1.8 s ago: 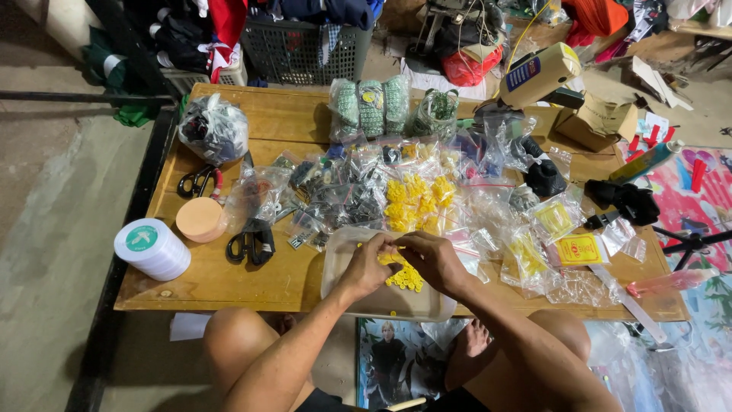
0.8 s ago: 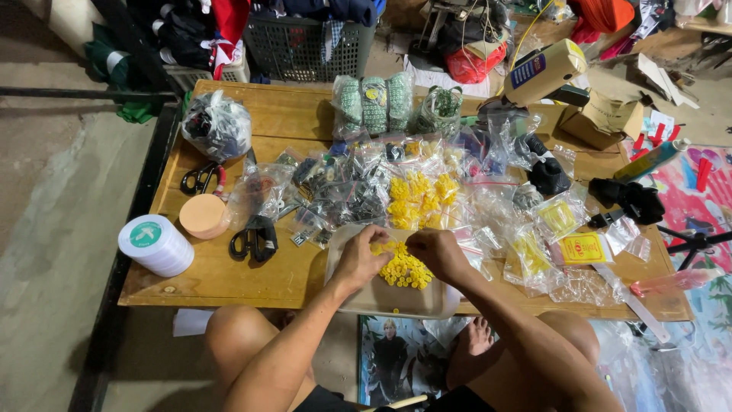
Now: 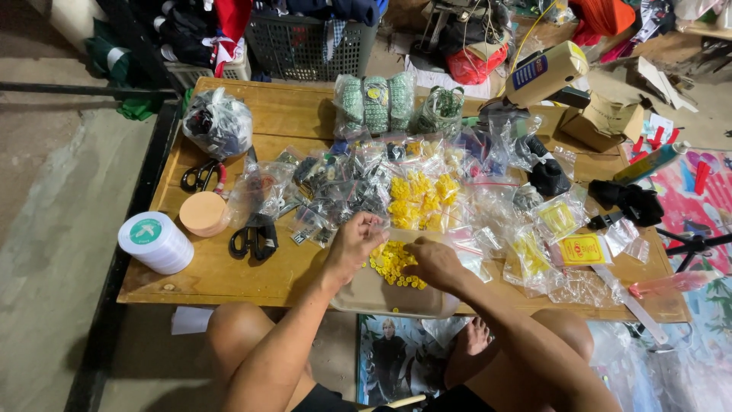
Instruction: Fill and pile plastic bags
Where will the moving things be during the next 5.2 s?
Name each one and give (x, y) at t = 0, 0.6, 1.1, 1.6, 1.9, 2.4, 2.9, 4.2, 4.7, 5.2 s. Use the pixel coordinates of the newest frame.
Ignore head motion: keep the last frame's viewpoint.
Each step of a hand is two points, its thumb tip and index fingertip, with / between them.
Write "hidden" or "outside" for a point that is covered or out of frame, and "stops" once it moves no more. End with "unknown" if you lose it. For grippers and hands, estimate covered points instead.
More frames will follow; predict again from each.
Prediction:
small clear zip bag of yellow buttons: (379, 241) (382, 246) (393, 255) (390, 254) (394, 258) (392, 263) (395, 262) (397, 264) (393, 276) (393, 274)
left hand: (387, 232)/(381, 223) (391, 250)/(387, 231) (406, 269)/(402, 249) (393, 257)/(384, 243) (400, 266)/(390, 253) (403, 247)/(399, 248) (401, 247)/(401, 249) (400, 252)/(400, 254) (400, 247)/(400, 254) (400, 245)/(400, 249)
right hand: (401, 271)/(398, 249) (403, 259)/(401, 255) (406, 248)/(402, 238) (408, 256)/(407, 254) (394, 254)/(398, 250) (408, 250)/(411, 252) (404, 256)/(405, 238) (399, 256)/(400, 252) (404, 252)/(404, 254) (403, 250)/(403, 250)

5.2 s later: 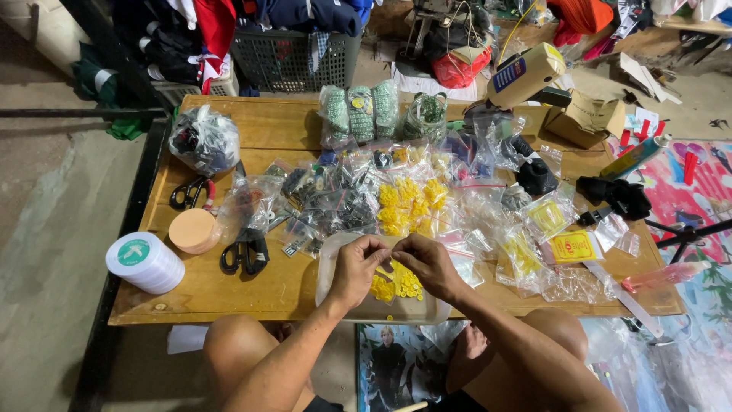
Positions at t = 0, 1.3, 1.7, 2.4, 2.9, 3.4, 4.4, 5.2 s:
small clear zip bag of yellow buttons: (384, 278) (386, 277) (379, 263) (419, 219) stops
small clear zip bag of yellow buttons: hidden hidden hidden hidden hidden (465, 247) (391, 264) (388, 275)
left hand: (391, 249)/(391, 253) (386, 250)/(389, 258) (365, 237)/(369, 242) (365, 236)/(371, 235) (366, 238)/(373, 238) (371, 241)/(377, 241) (392, 249)/(397, 249) (397, 253)/(390, 256)
right hand: (394, 254)/(394, 254) (394, 253)/(395, 254) (380, 266)/(389, 260) (430, 203)/(430, 198) (459, 268)/(464, 254) (465, 243)/(468, 233) (395, 260)/(397, 253) (399, 258)/(398, 254)

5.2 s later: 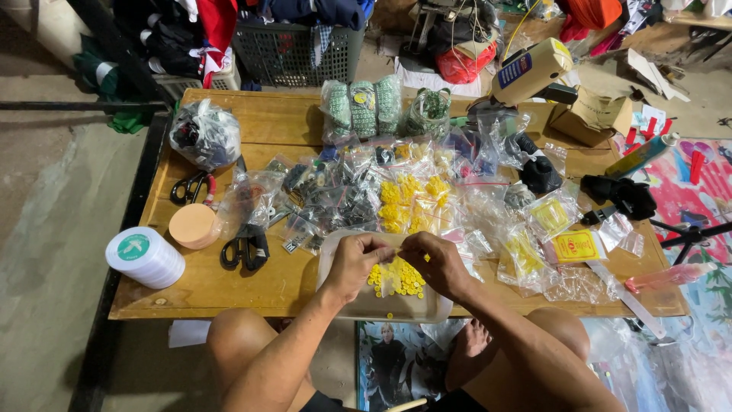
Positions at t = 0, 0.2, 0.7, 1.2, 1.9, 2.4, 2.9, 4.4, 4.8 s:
small clear zip bag of yellow buttons: (391, 271) (389, 273) (390, 264) (393, 262) (387, 257) (387, 259) (384, 246) (382, 256) (388, 262)
left hand: (400, 250)/(393, 252) (401, 255)/(390, 253) (408, 267)/(393, 243) (401, 276)/(404, 251) (407, 258)/(408, 249) (405, 264)/(403, 250) (391, 249)/(381, 241) (391, 264)/(380, 244) (404, 274)/(393, 251)
right hand: (402, 254)/(401, 251) (399, 256)/(397, 252) (398, 260)/(398, 260) (396, 260)/(395, 261) (391, 255)/(385, 256) (389, 255)/(386, 259) (402, 242)/(399, 242) (405, 270)/(397, 268) (402, 258)/(395, 254)

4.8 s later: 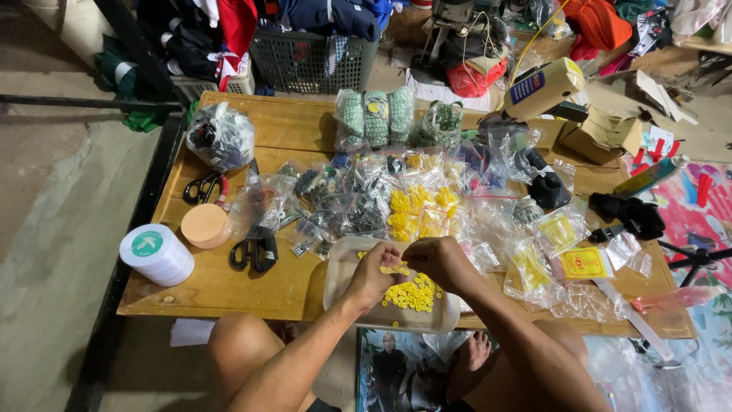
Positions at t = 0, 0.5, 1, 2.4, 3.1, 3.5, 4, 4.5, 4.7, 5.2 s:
small clear zip bag of yellow buttons: (395, 267) (395, 267) (384, 257) (396, 264) (383, 254) (381, 253) (393, 257) (398, 262) (393, 255) (380, 248)
left hand: (410, 279)/(400, 256) (411, 279)/(399, 257) (394, 261)/(381, 242) (414, 281)/(406, 258) (393, 257)/(383, 238) (391, 257)/(380, 236) (403, 266)/(392, 246) (415, 275)/(404, 255) (399, 254)/(385, 241) (393, 248)/(379, 234)
right hand: (409, 264)/(403, 259) (406, 257)/(400, 253) (414, 293)/(406, 281) (406, 261)/(397, 253) (407, 277)/(405, 262) (389, 292)/(390, 291) (416, 263)/(408, 255) (409, 256)/(403, 252) (415, 268)/(412, 263) (382, 297)/(378, 266)

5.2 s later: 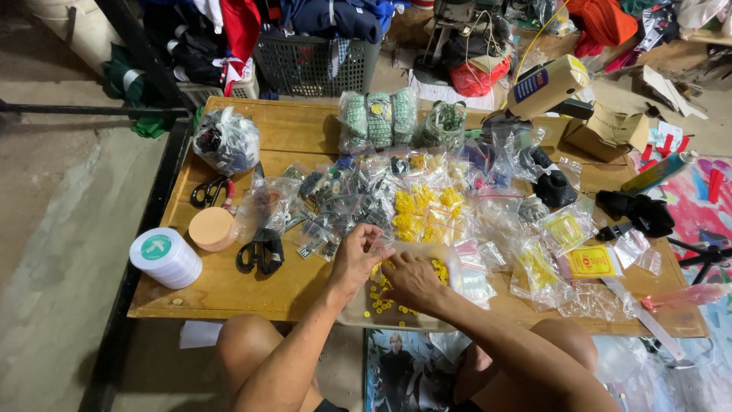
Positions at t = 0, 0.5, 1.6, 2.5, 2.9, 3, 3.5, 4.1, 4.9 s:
small clear zip bag of yellow buttons: (382, 248) (385, 252) (389, 256) (396, 259) stops
left hand: (396, 249)/(381, 234) (399, 256)/(387, 240) (403, 263)/(390, 244) (416, 274)/(407, 252) (415, 264)/(412, 247) (412, 255)/(414, 245) (402, 249)/(408, 250) (403, 249)/(407, 251) (393, 241)/(393, 247)
right hand: (385, 298)/(381, 267) (404, 295)/(393, 290) (407, 290)/(411, 287) (407, 261)/(403, 257) (416, 251)/(405, 247) (412, 258)/(404, 249) (412, 254)/(410, 247) (410, 254)/(410, 254) (394, 262)/(401, 260)

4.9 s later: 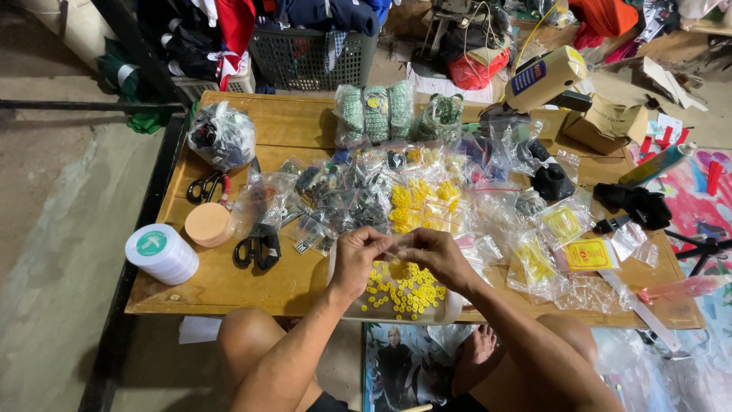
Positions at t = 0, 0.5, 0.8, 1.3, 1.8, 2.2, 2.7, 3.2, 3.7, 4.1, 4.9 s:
small clear zip bag of yellow buttons: (395, 256) (393, 242) (407, 227) (408, 196) (427, 217) (392, 195) (398, 195) (393, 200) (397, 202) (395, 202) hidden
left hand: (391, 238)/(391, 244) (394, 237)/(393, 243) (399, 210)/(401, 219) (401, 190)/(395, 180) (433, 210)/(435, 206) (383, 192)/(380, 192) (393, 188)/(393, 178) (388, 194)/(382, 192) (388, 196)/(374, 178) (381, 195)/(371, 181) (415, 213)/(413, 206)
right hand: (391, 259)/(399, 257) (392, 264)/(406, 265) (408, 242)/(416, 246) (450, 229)/(458, 213) (448, 205)/(447, 202) (429, 228)/(439, 213) (432, 213)/(433, 209) (464, 213)/(468, 213) (490, 234)/(490, 226) (439, 232)/(445, 193) (435, 211)/(433, 201)

